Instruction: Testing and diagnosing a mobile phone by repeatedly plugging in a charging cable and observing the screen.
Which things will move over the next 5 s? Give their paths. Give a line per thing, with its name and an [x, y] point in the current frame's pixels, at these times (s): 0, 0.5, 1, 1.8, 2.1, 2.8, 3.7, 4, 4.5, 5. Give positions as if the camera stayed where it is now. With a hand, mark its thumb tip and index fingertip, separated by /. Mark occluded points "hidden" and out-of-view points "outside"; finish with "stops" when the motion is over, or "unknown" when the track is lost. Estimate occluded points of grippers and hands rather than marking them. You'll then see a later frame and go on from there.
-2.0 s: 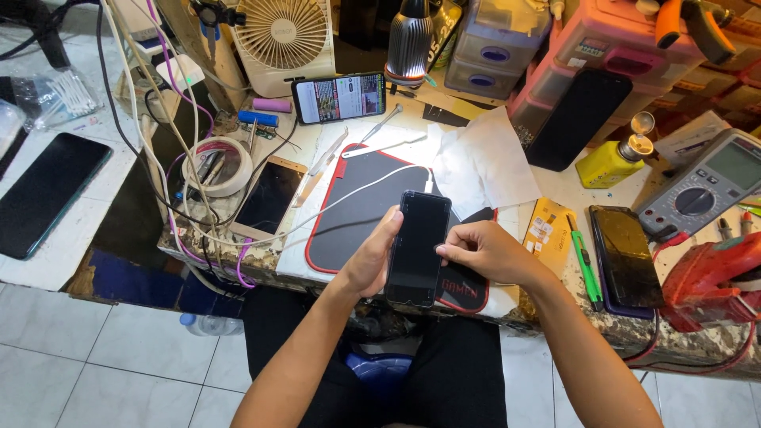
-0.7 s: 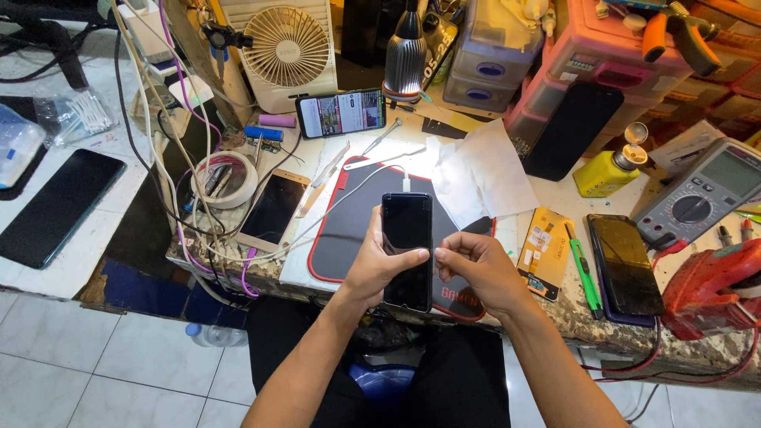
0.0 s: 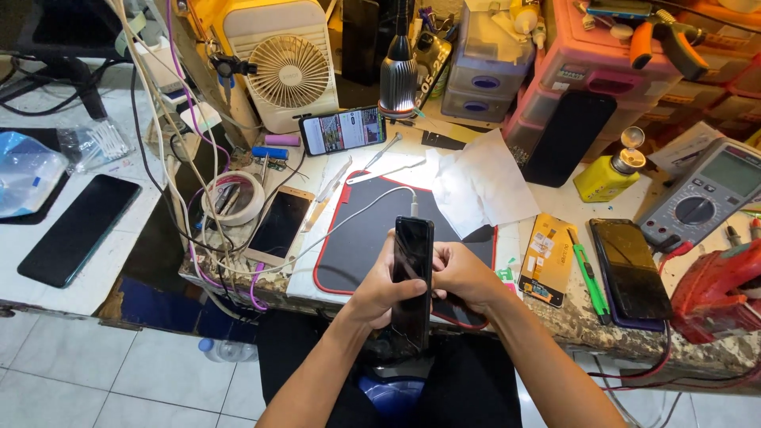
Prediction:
black smartphone: [413, 279] [417, 283] [421, 297] [410, 315] [412, 312] [391, 290] [388, 272] [389, 273] [392, 276] [388, 303]
white charging cable: [347, 219] [345, 222] [358, 251] [351, 280] [353, 266] [339, 232] [344, 222] [340, 221] [341, 220] [350, 253]
strip of clear tape: hidden hidden hidden hidden hidden hidden outside [758, 306] [746, 339] [429, 310]
left hand: [432, 291]/[417, 242] [435, 290]/[410, 243] [451, 322]/[409, 261] [448, 336]/[396, 274] [451, 333]/[400, 270] [414, 292]/[393, 244] [393, 253]/[400, 223] [394, 255]/[399, 225] [404, 261]/[400, 228] [396, 343]/[385, 261]
right hand: [409, 283]/[442, 274] [414, 261]/[433, 270] [453, 294]/[428, 292] [442, 327]/[420, 302] [445, 322]/[417, 304] [571, 273]/[554, 300] outside [760, 319]/[759, 322] outside [449, 302]/[441, 305]

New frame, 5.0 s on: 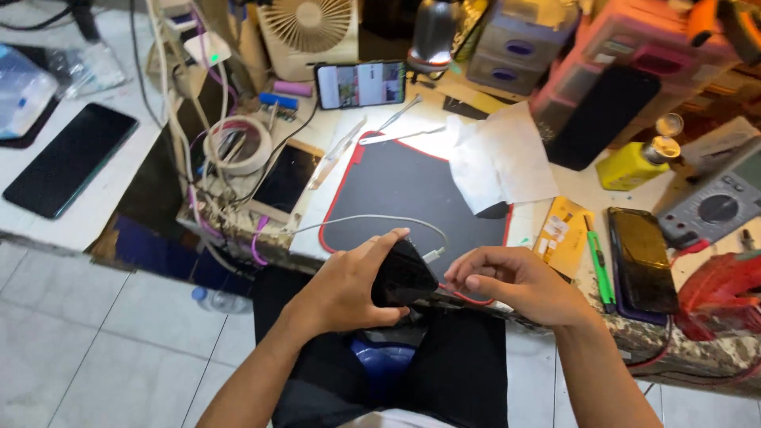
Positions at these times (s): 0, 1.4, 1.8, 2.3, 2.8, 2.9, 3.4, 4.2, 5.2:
black smartphone: [402, 273] [387, 272] [390, 240] [388, 236] [391, 236] [391, 236] [390, 235] [403, 235] [403, 236]
white charging cable: [369, 216] [352, 223] [355, 202] [355, 198] [366, 200] [365, 200] [362, 201] [357, 189] [359, 191]
strip of clear tape: [445, 287] hidden [408, 258] [396, 251] [397, 253] [397, 253] [397, 253] hidden hidden
left hand: [405, 314]/[405, 230] [368, 304]/[392, 231] [376, 271]/[391, 196] [376, 262]/[389, 199] [376, 265]/[392, 206] [375, 265]/[391, 209] [376, 266]/[388, 214] [423, 262]/[385, 195] [422, 264]/[383, 202]
right hand: [468, 281]/[458, 283] [426, 281]/[432, 288] [429, 257]/[430, 263] [417, 242]/[419, 248] [414, 244]/[416, 250] [413, 244]/[416, 249] [415, 241]/[418, 244] [425, 221]/[420, 212] [430, 210]/[427, 209]

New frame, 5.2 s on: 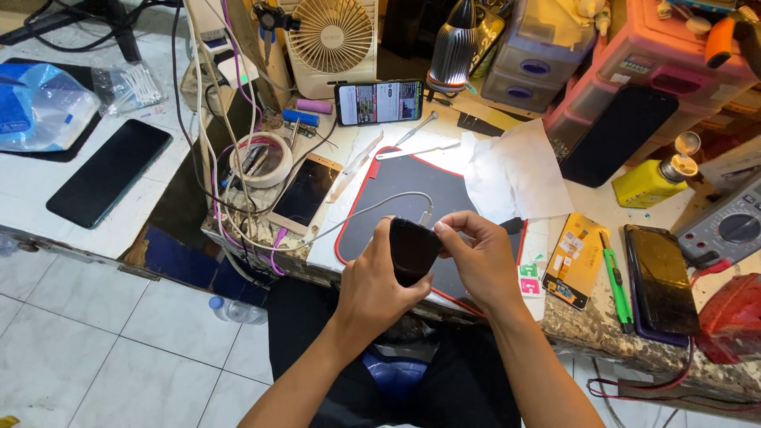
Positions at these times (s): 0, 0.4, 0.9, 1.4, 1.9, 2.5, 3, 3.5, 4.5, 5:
black smartphone: [413, 251] [411, 250] [415, 253] [410, 252] [408, 256] [405, 256] [411, 249] [397, 248] [448, 230] [440, 238]
white charging cable: [369, 208] [367, 206] [373, 213] [364, 221] [356, 234] [349, 249] [345, 243] [321, 246] [374, 193] [361, 222]
metal tweezers: [364, 153] [364, 153] [364, 153] [364, 153] [364, 153] [364, 153] [364, 153] [364, 153] [364, 153] [376, 184]
left hand: [432, 279]/[393, 218] [432, 273]/[393, 218] [429, 265]/[396, 221] [421, 257]/[386, 220] [429, 258]/[383, 229] [429, 254]/[387, 236] [440, 252]/[391, 224] [439, 253]/[382, 221] [370, 186]/[362, 201] [368, 133]/[371, 130]
right hand: [438, 226]/[435, 224] [436, 223]/[433, 220] [430, 230]/[444, 199] [461, 238]/[437, 225] [469, 252]/[436, 233] [459, 255]/[424, 244] [458, 245]/[426, 237] [428, 250]/[397, 235] [467, 199]/[411, 239] [470, 211]/[406, 244]

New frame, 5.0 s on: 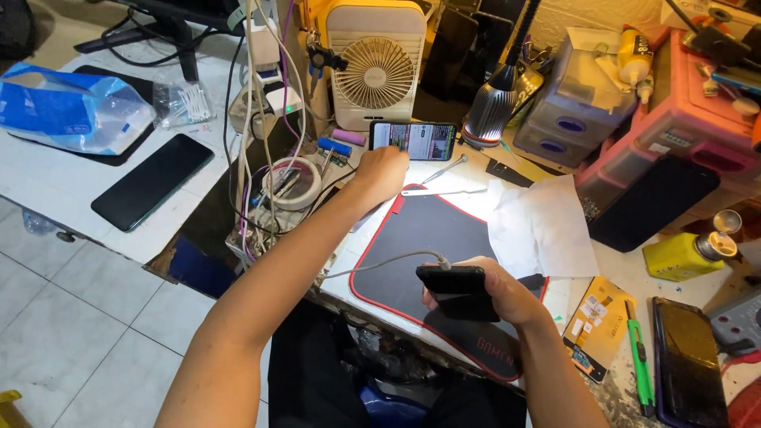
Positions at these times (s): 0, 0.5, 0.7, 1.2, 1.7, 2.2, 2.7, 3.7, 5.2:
black smartphone: [458, 291] [443, 281] [440, 282] [438, 284] [438, 286] [436, 287] [437, 288] [438, 289] [461, 255]
white charging cable: [380, 263] [364, 265] [359, 266] [357, 270] [354, 271] [355, 273] [354, 274] [355, 272] [383, 229]
metal tweezers: [399, 221] [417, 292] [429, 292] [431, 293] [430, 293] [431, 295] [431, 297] [430, 298] [431, 257]
left hand: [397, 168]/[400, 166] [416, 291]/[427, 287] [422, 293]/[438, 292] [422, 292]/[436, 289] [421, 294]/[436, 288] [421, 295]/[437, 288] [420, 295]/[437, 286] [421, 295]/[437, 293] [442, 247]/[459, 247]
right hand: [491, 270]/[422, 290] [476, 284]/[425, 293] [469, 287]/[418, 299] [465, 293]/[402, 278] [463, 292]/[403, 283] [463, 294]/[430, 310] [463, 295]/[430, 310] [462, 291]/[435, 311] [496, 254]/[454, 265]

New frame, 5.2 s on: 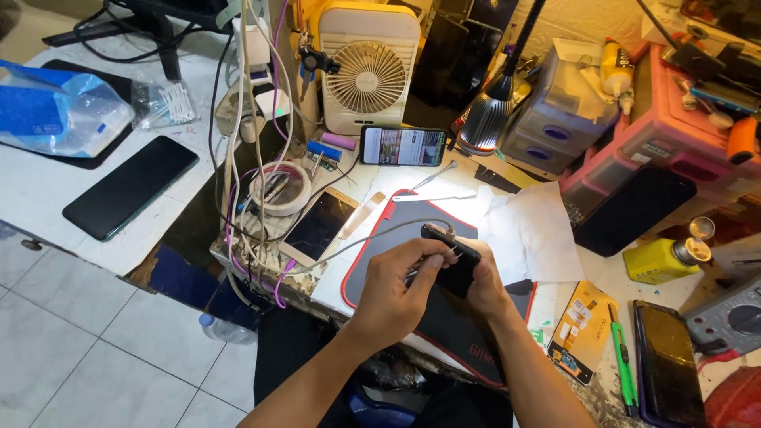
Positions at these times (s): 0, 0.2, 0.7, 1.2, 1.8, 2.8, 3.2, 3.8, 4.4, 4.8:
black smartphone: [453, 262] [463, 267] [449, 298] [464, 326] [457, 317] [439, 308] stops
white charging cable: [375, 235] [390, 242] [437, 284] [316, 294] [339, 290] [356, 296] [354, 294] [354, 292] [356, 296] [354, 298]
metal tweezers: [426, 264] [456, 266] [411, 267] [360, 268] hidden [440, 327] [437, 327] stops
left hand: [438, 254]/[455, 254] [455, 265]/[469, 265] [432, 327]/[420, 291] [435, 314]/[458, 294] [443, 346]/[451, 292] [438, 331]/[450, 331] [435, 329]/[448, 331] [434, 326]/[448, 333] stops
right hand: [489, 260]/[446, 271] [496, 269]/[457, 279] [482, 314]/[421, 263] [481, 340]/[416, 280] [486, 334]/[424, 280] [467, 333]/[414, 278] stops

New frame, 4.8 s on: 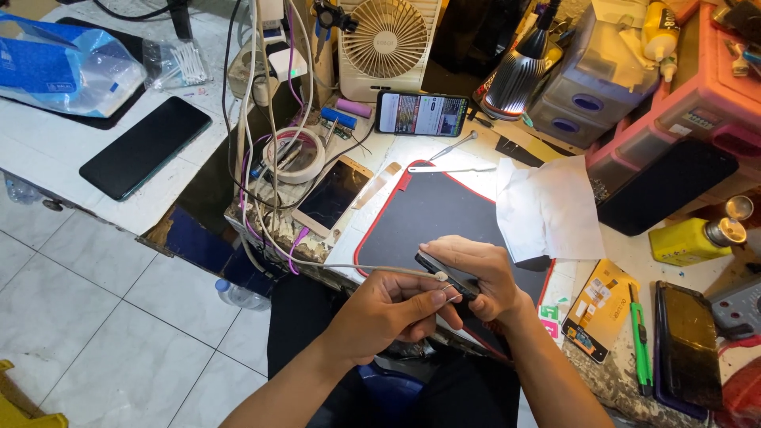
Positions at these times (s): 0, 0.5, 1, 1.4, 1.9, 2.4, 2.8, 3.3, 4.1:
white charging cable: [366, 266] [363, 262] [364, 263] [366, 263] [364, 260] [376, 258] [374, 264] [381, 265] [388, 260]
metal tweezers: [448, 295] [446, 295] [447, 293] [450, 292] [447, 293] [461, 289] [459, 292] [461, 321] [490, 344]
left hand: [446, 293]/[461, 300] [443, 296]/[459, 301] [444, 295]/[461, 300] [444, 291]/[461, 296] [444, 294]/[461, 289] [457, 292]/[474, 293] [455, 293]/[471, 297] [461, 320]/[474, 319] [472, 335]/[481, 330]
right hand: [480, 305]/[426, 251] [476, 306]/[424, 252] [478, 305]/[424, 251] [478, 303]/[427, 250] [478, 310]/[420, 254] [493, 296]/[433, 248] [486, 298]/[430, 249] [493, 301]/[433, 249] [499, 300]/[436, 246]

